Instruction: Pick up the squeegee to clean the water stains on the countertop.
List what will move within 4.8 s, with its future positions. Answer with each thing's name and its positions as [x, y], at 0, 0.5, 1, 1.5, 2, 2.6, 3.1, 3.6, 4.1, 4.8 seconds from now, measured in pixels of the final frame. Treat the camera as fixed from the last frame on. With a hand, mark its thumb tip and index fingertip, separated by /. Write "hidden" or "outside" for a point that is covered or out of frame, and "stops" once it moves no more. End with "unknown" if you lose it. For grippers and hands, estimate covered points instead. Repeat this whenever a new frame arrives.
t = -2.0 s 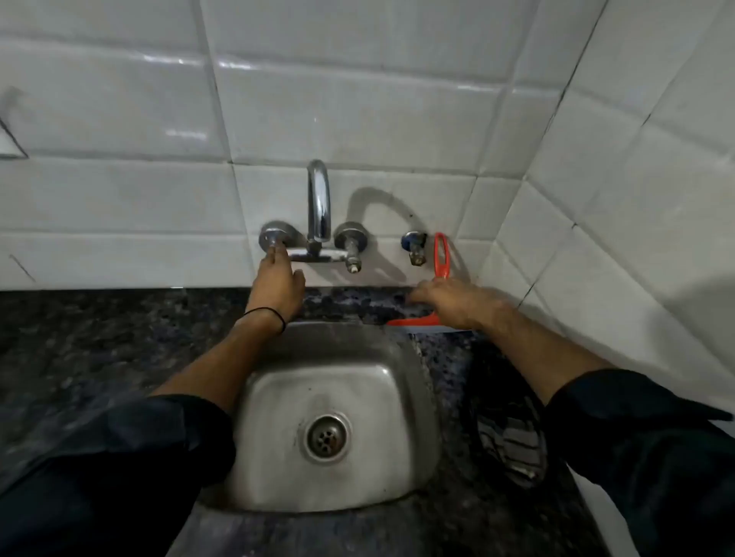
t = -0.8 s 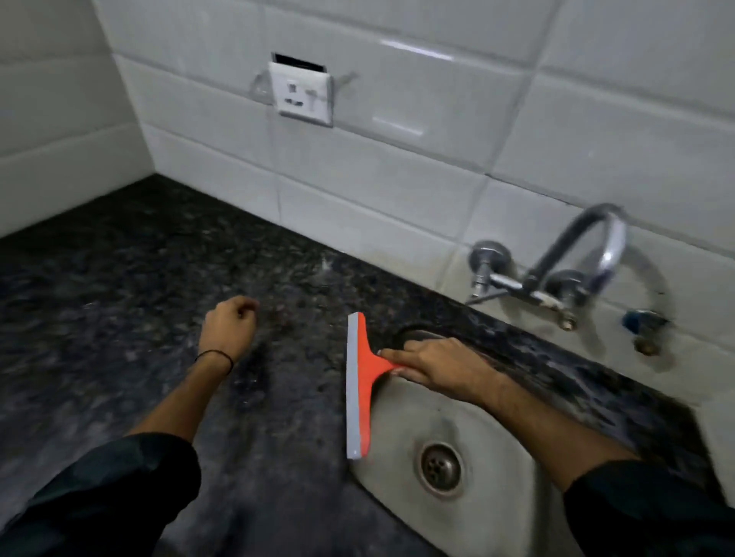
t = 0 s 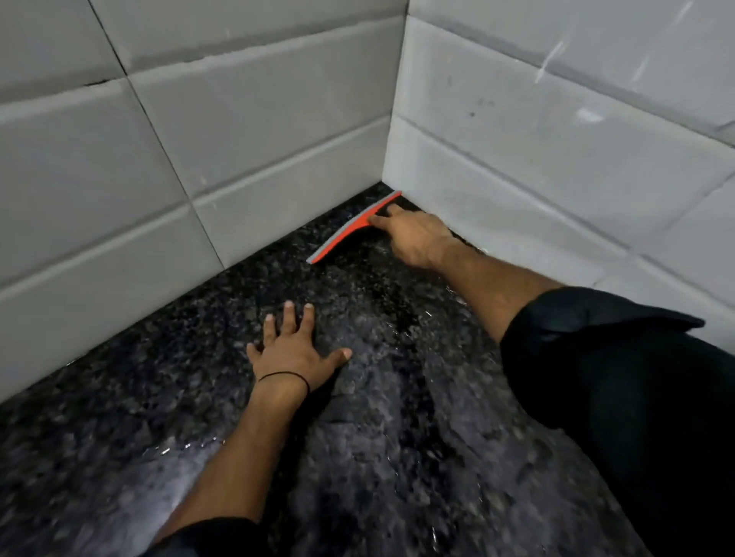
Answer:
orange squeegee with grey blade: [365, 222] [405, 256] [616, 402] [273, 319] [292, 319] [529, 446] outside [66, 466] [388, 486] outside
left hand: [352, 348]/[308, 303] [353, 351]/[310, 297] [348, 387]/[325, 350] [251, 549]/[141, 509] [250, 543]/[139, 497] outside/[125, 539] outside outside outside outside
right hand: [400, 238]/[370, 215] [434, 271]/[411, 260] [670, 431]/[614, 405] [312, 330]/[289, 309] [329, 319]/[323, 299] [573, 479]/[541, 436] [22, 448]/[31, 423] [114, 463]/[114, 436] [451, 493]/[402, 466] outside

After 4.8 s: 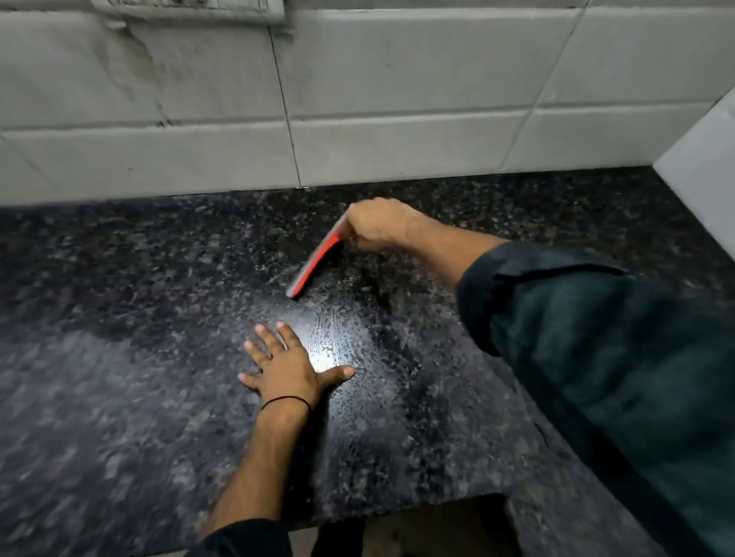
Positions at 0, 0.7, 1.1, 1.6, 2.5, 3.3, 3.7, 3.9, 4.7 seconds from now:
orange squeegee with grey blade: [331, 242] [703, 390] [615, 274] [715, 396] [684, 245] outside outside outside outside
left hand: [356, 368]/[277, 321] [514, 421]/[474, 354] [553, 401]/[531, 333] [582, 379]/[555, 330] [630, 393]/[609, 320] [638, 400]/[614, 327] outside/[718, 420] [720, 518]/[703, 423] [724, 504]/[704, 447]
right hand: [359, 239]/[351, 229] outside/[727, 388] [657, 294]/[616, 274] outside/[725, 396] [725, 269]/[686, 245] outside outside outside outside

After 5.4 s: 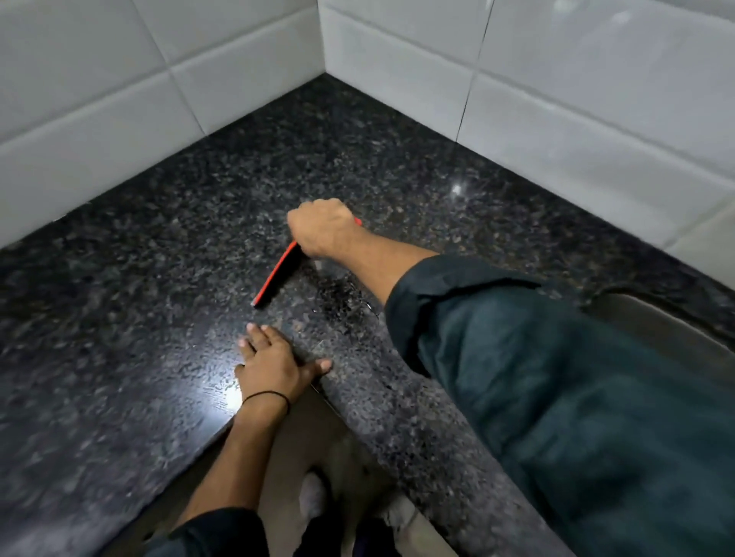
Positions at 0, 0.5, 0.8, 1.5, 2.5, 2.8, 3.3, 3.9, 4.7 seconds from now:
orange squeegee with grey blade: [289, 250] [449, 329] [534, 379] [426, 242] [315, 343] [373, 390] outside outside outside
left hand: [332, 360]/[263, 322] [367, 347]/[348, 313] [411, 364]/[388, 308] [408, 367]/[386, 306] [268, 438]/[251, 385] [264, 437]/[259, 389] [480, 473]/[492, 433] [685, 475]/[696, 456] outside
right hand: [310, 228]/[304, 226] [494, 333]/[451, 328] [621, 394]/[543, 372] [463, 239]/[439, 236] [358, 349]/[306, 347] [415, 405]/[363, 399] outside outside outside

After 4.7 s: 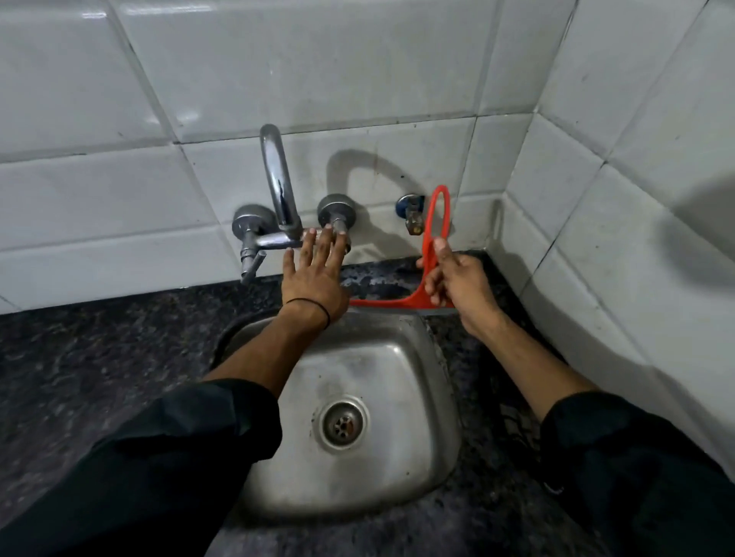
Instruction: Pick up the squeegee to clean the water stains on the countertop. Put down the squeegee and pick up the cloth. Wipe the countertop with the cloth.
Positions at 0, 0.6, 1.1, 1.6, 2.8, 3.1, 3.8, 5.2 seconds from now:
orange squeegee with grey blade: [427, 285] [445, 265] [444, 264] [444, 264] [444, 264] hidden hidden hidden
dark checked cloth: [516, 420] [516, 420] [516, 420] [547, 411] [40, 460] outside outside outside
left hand: [345, 284]/[338, 227] [336, 287]/[339, 225] [349, 300]/[342, 237] [494, 484]/[483, 430] outside/[28, 490] outside outside outside
right hand: [440, 240]/[419, 273] [449, 216]/[439, 246] [505, 299]/[500, 291] [505, 386]/[507, 355] [113, 403]/[77, 389] outside outside outside

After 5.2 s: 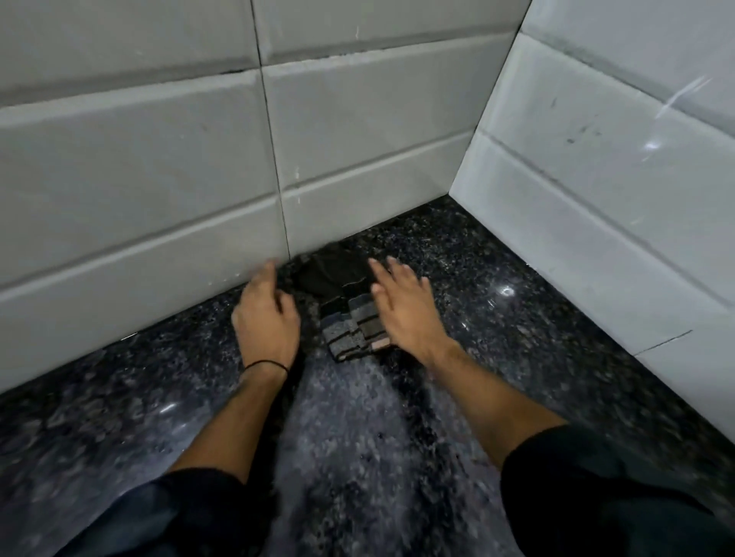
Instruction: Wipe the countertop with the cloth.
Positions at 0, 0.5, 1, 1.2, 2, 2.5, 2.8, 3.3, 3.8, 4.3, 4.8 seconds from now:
dark checked cloth: [347, 304] [287, 325] [252, 340] [90, 423] [44, 449] [111, 504] [370, 464] [466, 405] [575, 366] [581, 366] [524, 486]
left hand: [281, 293]/[270, 262] [302, 309]/[283, 279] [278, 329]/[263, 295] [119, 406]/[85, 374] [81, 417]/[31, 394] [141, 485]/[101, 449] [401, 468]/[378, 412] [496, 404]/[488, 360] [606, 379]/[613, 347] [613, 377]/[615, 343] [564, 493]/[545, 434]
right hand: [378, 285]/[374, 258] [402, 311]/[401, 284] [338, 339]/[338, 307] [270, 397]/[269, 359] [268, 395]/[267, 356] [454, 423]/[457, 386] [490, 443]/[490, 404] [597, 412]/[607, 387] [614, 417]/[618, 387] [617, 417]/[622, 390] [611, 419]/[620, 395]

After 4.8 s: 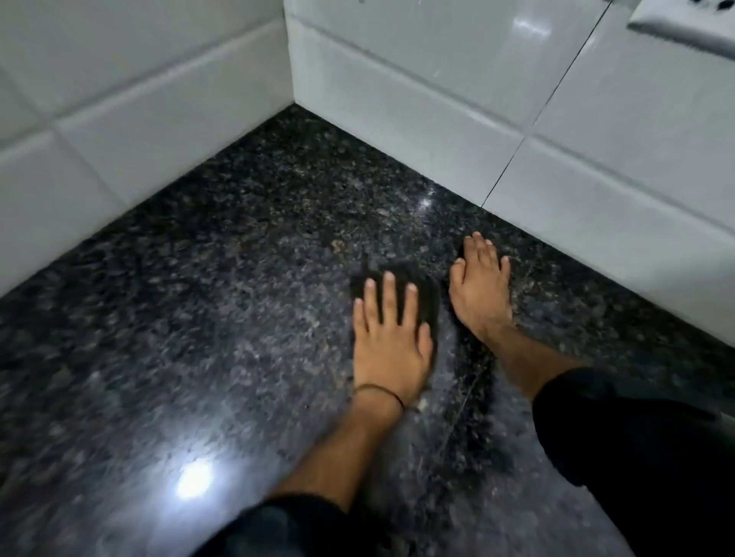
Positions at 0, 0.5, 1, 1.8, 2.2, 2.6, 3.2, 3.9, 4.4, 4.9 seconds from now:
dark checked cloth: [394, 333] [226, 458] outside [450, 509] [458, 368] [500, 274] [513, 295] [572, 396] [618, 380] [590, 434]
left hand: [422, 325]/[405, 286] [250, 443]/[201, 416] outside [483, 525]/[476, 460] [490, 376]/[486, 331] [528, 279]/[522, 247] [543, 299]/[536, 263] [588, 364]/[580, 325] [511, 353]/[504, 315] [510, 352]/[504, 314]
right hand: [460, 258]/[470, 239] [388, 470]/[380, 417] [398, 483]/[388, 430] [568, 433]/[571, 394] [622, 382]/[633, 356] [625, 381]/[635, 353] [628, 383]/[644, 356] [649, 386]/[653, 359] [600, 359]/[599, 324] [563, 424]/[552, 380]

